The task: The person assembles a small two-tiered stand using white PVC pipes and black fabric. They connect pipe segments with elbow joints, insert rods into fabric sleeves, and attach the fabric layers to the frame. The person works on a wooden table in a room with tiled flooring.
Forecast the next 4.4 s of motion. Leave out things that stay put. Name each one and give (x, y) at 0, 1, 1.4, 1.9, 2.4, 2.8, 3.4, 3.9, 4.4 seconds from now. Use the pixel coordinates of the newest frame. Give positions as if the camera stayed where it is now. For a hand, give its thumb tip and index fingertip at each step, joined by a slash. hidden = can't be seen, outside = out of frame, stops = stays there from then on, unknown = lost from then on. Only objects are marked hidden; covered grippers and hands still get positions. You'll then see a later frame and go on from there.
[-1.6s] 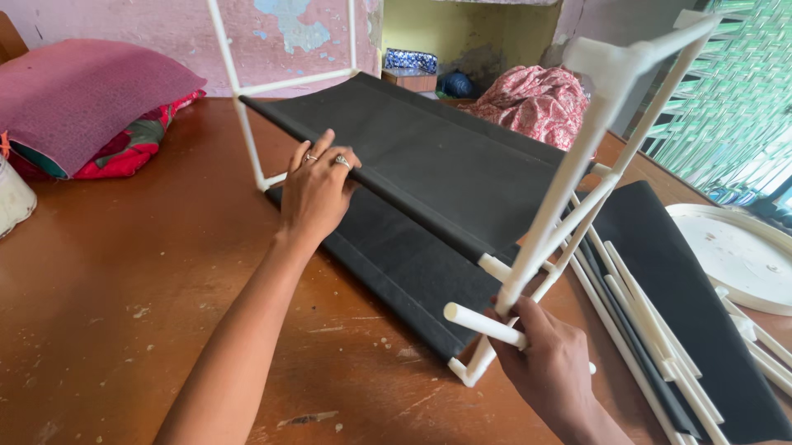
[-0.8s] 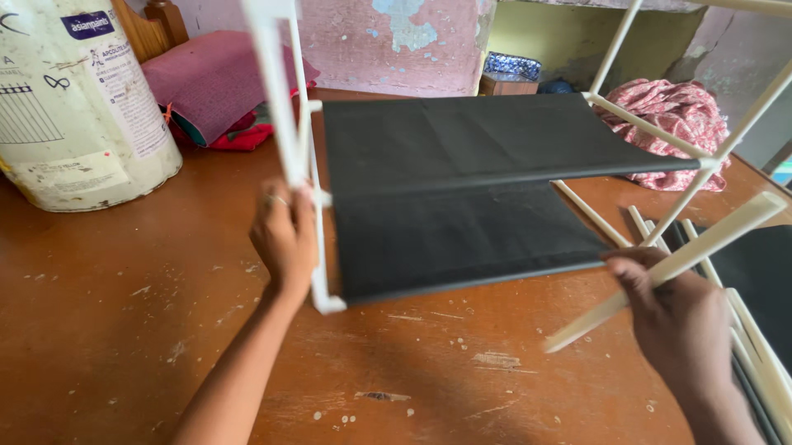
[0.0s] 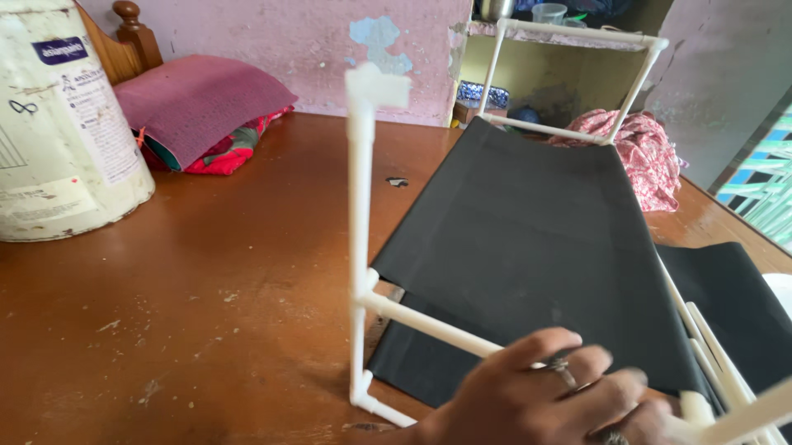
white pipe stand with black fabric shelves: (526, 253) (529, 274) (531, 278) (525, 272) (500, 269) (498, 274) (536, 247) (534, 226) (537, 214)
short white crossbar pipe: (757, 415) (665, 134) (659, 147) (651, 149) (628, 133) (613, 118) (667, 127) (637, 109) (613, 98)
left hand: (630, 441)/(611, 405) (416, 76)/(463, 115) (412, 89)/(460, 119) (418, 93)/(462, 115) (396, 82)/(424, 117) (385, 75)/(430, 110) (422, 94)/(417, 43) outside outside
right hand: (791, 264)/(751, 246) outside/(732, 201) outside/(728, 200) outside/(713, 186) outside/(709, 176) (696, 101)/(639, 145) (780, 140)/(683, 180) outside outside

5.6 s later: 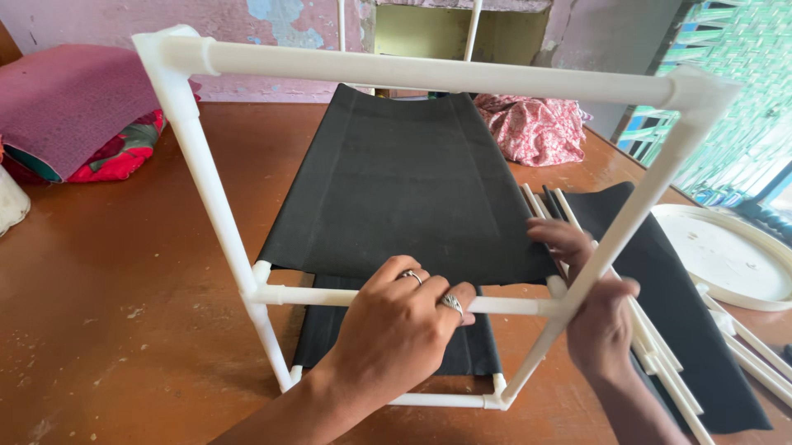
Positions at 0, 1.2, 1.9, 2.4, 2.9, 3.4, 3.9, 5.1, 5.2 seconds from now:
white pipe stand with black fabric shelves: (408, 210) (438, 183) (448, 184) (361, 163) (319, 147) (315, 141) stops
short white crossbar pipe: (439, 74) (439, 74) (614, 41) hidden hidden hidden hidden (519, 1) (519, 1)
left hand: (478, 312)/(464, 294) (422, 356)/(402, 355) (402, 365)/(396, 339) (451, 315)/(431, 299) (447, 305)/(439, 282) (449, 297)/(435, 266) (431, 297)/(423, 268) (550, 413)/(504, 362) (564, 433)/(509, 370)
right hand: (636, 293)/(536, 239) (403, 357)/(418, 335) (400, 356)/(423, 344) (485, 291)/(494, 285) (475, 315)/(480, 297) (469, 316)/(474, 301) (454, 331)/(458, 301) (604, 434)/(590, 417) (668, 412)/(656, 402)

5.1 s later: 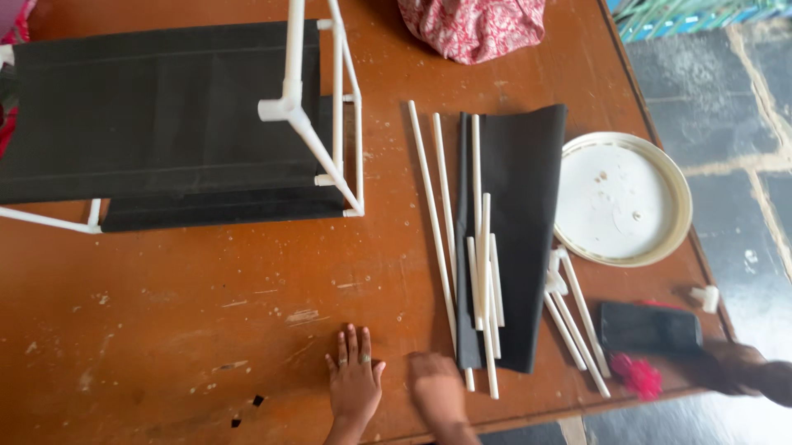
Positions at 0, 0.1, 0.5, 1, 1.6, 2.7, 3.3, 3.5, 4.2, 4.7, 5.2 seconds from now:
black fabric sheet with sleeves: (514, 229) (514, 229) (514, 229) (523, 236) (481, 228) (441, 271) (509, 444) outside (178, 442) (184, 390) (199, 391)
long white pipe: (480, 253) (480, 253) (488, 241) (489, 251) (591, 262) (588, 323) outside hidden hidden hidden hidden
bunch of short white pipes: (485, 272) (485, 272) (494, 279) (499, 278) (594, 300) (547, 310) stops
left hand: (383, 364)/(362, 329) (385, 378)/(364, 334) (401, 366)/(381, 340) (485, 353)/(476, 354) (398, 286)/(411, 259) (403, 355)/(428, 311) outside outside outside outside outside/(9, 420)
right hand: (418, 373)/(415, 361) (456, 369)/(453, 362) (489, 321)/(510, 306) (496, 323)/(512, 311) (580, 344)/(605, 329) (590, 352)/(577, 347) unknown

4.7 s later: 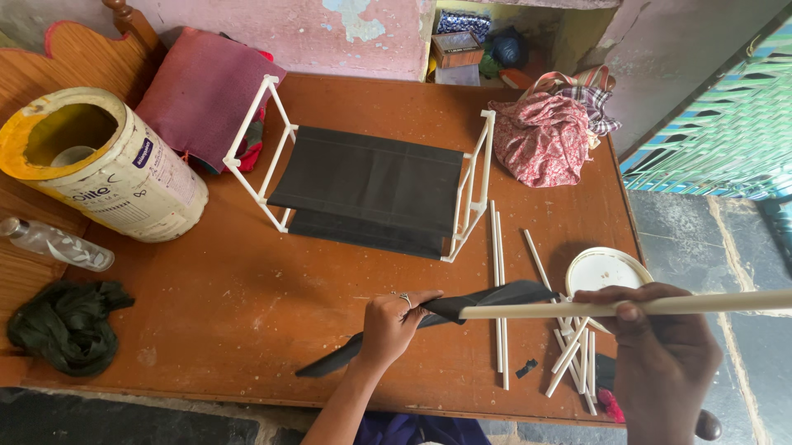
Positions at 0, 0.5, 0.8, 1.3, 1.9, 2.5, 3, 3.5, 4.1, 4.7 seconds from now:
black fabric sheet with sleeves: (433, 311) (435, 313) (431, 307) (446, 313) (447, 310) (508, 281) (498, 306) (477, 287) (450, 272) (442, 325)
long white pipe: (643, 307) (614, 277) (607, 227) (563, 169) (513, 182) (443, 272) (414, 304) (398, 288) (368, 341) hidden
left hand: (433, 304)/(439, 292) (442, 305)/(439, 290) (453, 306)/(451, 294) (453, 298)/(451, 285) (449, 299)/(446, 285) (434, 295)/(436, 284) (433, 309)/(430, 306) (422, 281)/(416, 274) (394, 322)/(391, 321) (410, 370)/(404, 371)
right hand: (625, 306)/(629, 295) (540, 288)/(549, 276) (493, 278)/(496, 261) (472, 265)/(470, 251) (464, 233)/(473, 213) (432, 270)/(426, 262) (431, 300)/(420, 282) (574, 324)/(574, 319) (504, 322)/(505, 325) (488, 313)/(496, 317)

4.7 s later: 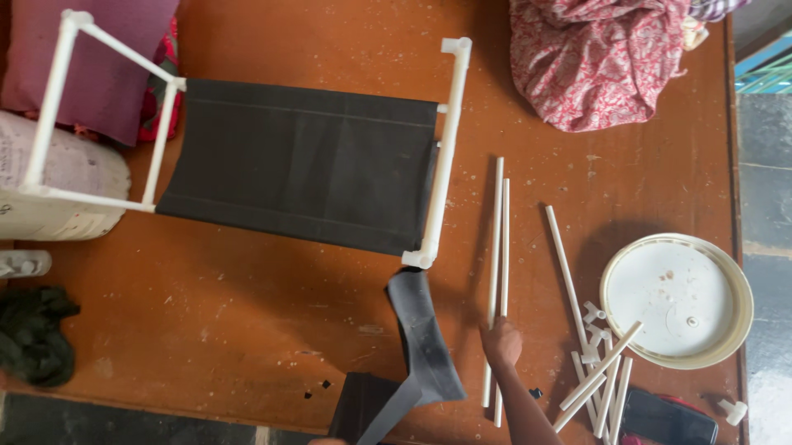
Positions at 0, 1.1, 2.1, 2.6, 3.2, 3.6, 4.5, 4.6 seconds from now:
black fabric sheet with sleeves: (415, 358) (400, 429) outside outside outside outside outside outside
long white pipe: (494, 282) (496, 196) (363, 324) outside outside outside outside outside
left hand: (364, 434)/(359, 430) outside/(342, 428) outside outside outside outside outside outside
right hand: (486, 322)/(496, 326) (455, 432)/(461, 410) outside outside outside outside outside outside

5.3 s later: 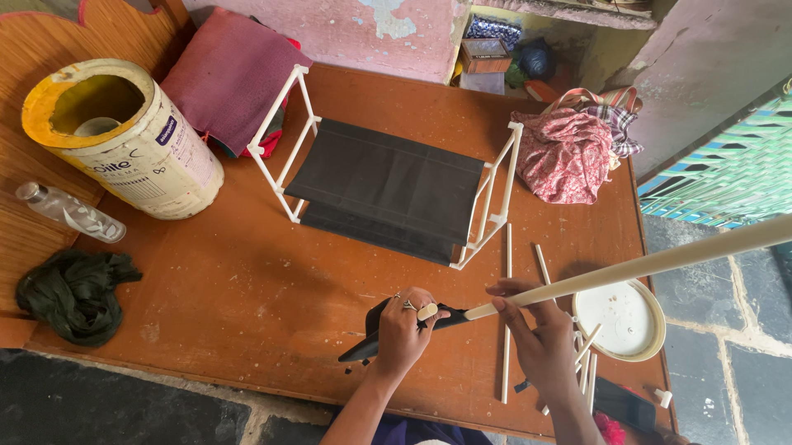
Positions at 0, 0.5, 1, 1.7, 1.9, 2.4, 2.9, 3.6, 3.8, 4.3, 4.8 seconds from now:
white pipe stand with black fabric shelves: (386, 188) (386, 188) (386, 188) (386, 188) (386, 188) (411, 190) (418, 246) (427, 235) stops
short white crossbar pipe: (511, 173) (511, 173) (511, 173) (511, 173) (511, 173) (535, 177) (562, 233) (574, 231) (574, 231) (574, 231) hidden
black fabric sheet with sleeves: (381, 328) (429, 311) (426, 307) (422, 299) (418, 301) (400, 306) (409, 313) (448, 302) (456, 275) (445, 229) (415, 213)
long white pipe: (427, 311) (414, 307) (408, 307) (413, 290) (386, 295) (372, 328) (378, 330) (394, 327) (408, 316) (424, 291) (414, 276)
long white pipe: (631, 269) (472, 307) (452, 308) (420, 285) (389, 286) (379, 281) (393, 281) (447, 274) (468, 241) (450, 188) (436, 176)
left hand: (449, 309)/(427, 309) (444, 306)/(420, 304) (430, 305)/(411, 305) (428, 285)/(424, 274) (403, 284)/(406, 288) (286, 287)/(290, 288) (269, 269)/(279, 270) (299, 259)/(307, 254) (319, 249)/(329, 248) (330, 252)/(336, 261) (349, 250)/(343, 259)
right hand: (500, 302)/(501, 284) (467, 306)/(465, 293) (461, 300)/(450, 286) (421, 298)/(417, 288) (448, 287)/(434, 273) (512, 231)/(534, 210) (547, 288)/(570, 250) (402, 272)/(387, 250) (422, 234)/(414, 220) (413, 188)/(406, 180) (415, 174)/(411, 166)

